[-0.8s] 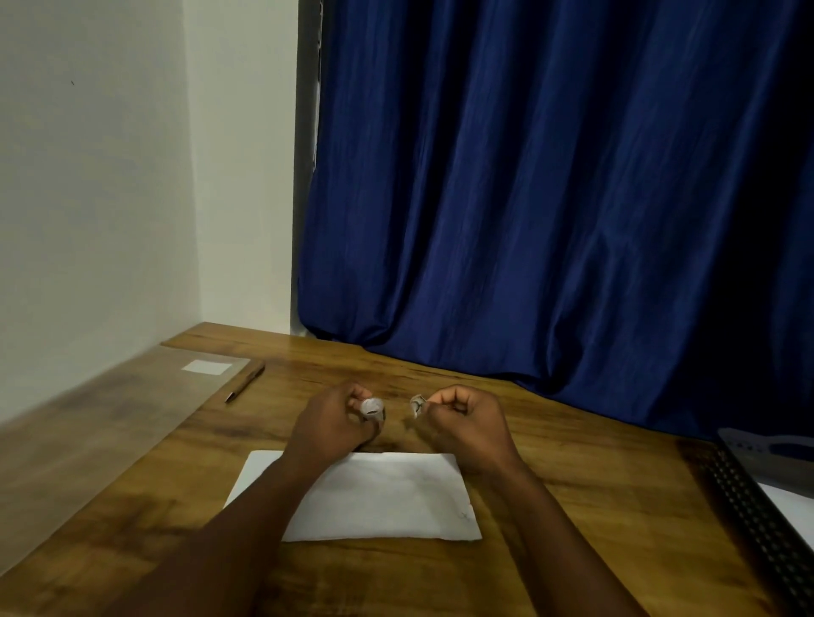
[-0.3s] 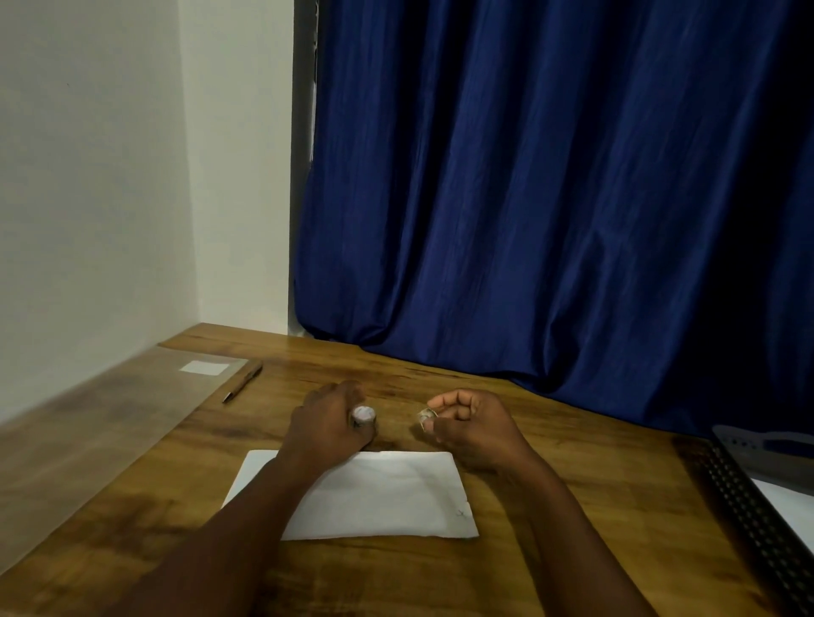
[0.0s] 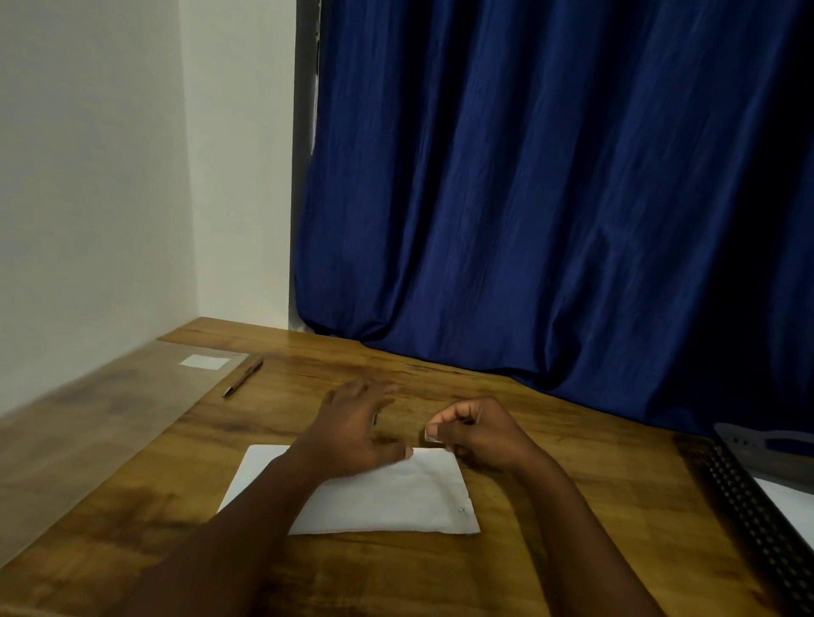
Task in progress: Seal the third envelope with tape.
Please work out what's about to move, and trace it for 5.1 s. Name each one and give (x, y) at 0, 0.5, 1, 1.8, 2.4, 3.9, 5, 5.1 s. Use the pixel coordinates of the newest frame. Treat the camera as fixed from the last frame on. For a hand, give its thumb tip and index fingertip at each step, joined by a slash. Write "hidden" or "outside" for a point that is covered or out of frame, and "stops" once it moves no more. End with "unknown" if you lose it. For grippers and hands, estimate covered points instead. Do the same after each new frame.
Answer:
white envelope: (356, 489) (356, 489) (356, 489) (356, 489) (356, 489) (356, 489) (369, 498) (373, 500)
small patterned piece of tape: (426, 435) (422, 452) (425, 463) (425, 466) hidden (422, 462) (447, 491) (450, 494)
left hand: (411, 445)/(398, 380) (411, 458)/(400, 388) (410, 458)/(397, 390) (412, 461)/(395, 388) (411, 461)/(390, 384) (411, 443)/(384, 370) (347, 548)/(334, 526) (347, 545)/(335, 523)
right hand: (427, 428)/(427, 430) (420, 447)/(421, 445) (417, 457)/(416, 451) (411, 458)/(422, 436) (411, 465)/(419, 436) (433, 425)/(426, 430) (370, 498)/(385, 462) (375, 489)/(410, 478)

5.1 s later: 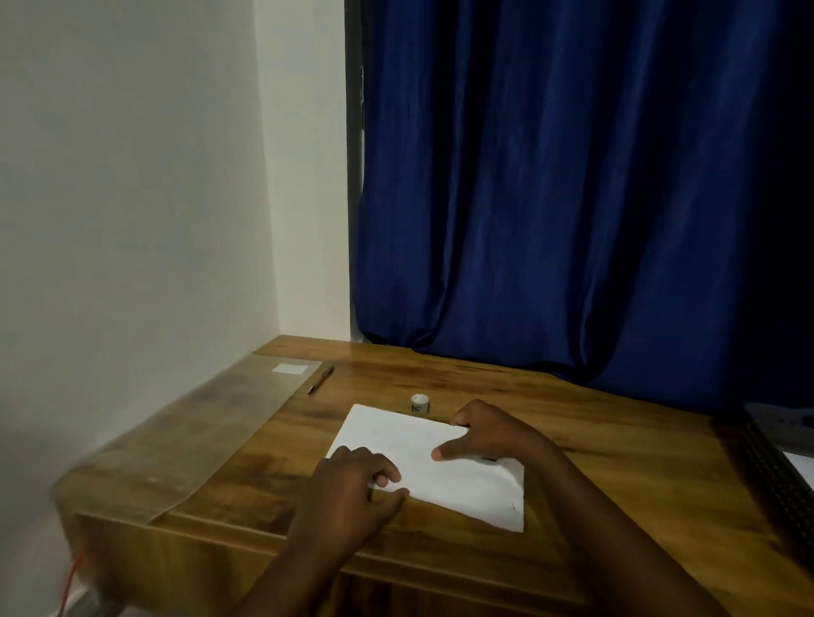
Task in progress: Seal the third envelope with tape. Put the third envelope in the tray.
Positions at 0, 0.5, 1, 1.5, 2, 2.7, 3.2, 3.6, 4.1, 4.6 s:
white envelope: (429, 463) (516, 401) outside outside outside outside outside hidden hidden hidden
small tape roll: (420, 403) (420, 403) (420, 403) (420, 403) (420, 403) (420, 403) (420, 403) (417, 409) (294, 395) (303, 398)
small patterned piece of tape: (490, 458) (590, 433) outside outside outside outside hidden hidden hidden hidden
left hand: (411, 490)/(401, 476) (435, 494)/(437, 488) (625, 502)/(596, 454) (624, 510)/(598, 466) (626, 510)/(600, 466) (537, 458)/(544, 461) (411, 419)/(413, 403) (431, 415)/(427, 407) (301, 390)/(302, 383) (323, 403)/(312, 367)
right hand: (430, 454)/(458, 448) (542, 399)/(540, 398) outside outside outside (542, 431)/(534, 430) (435, 434)/(453, 413) stops

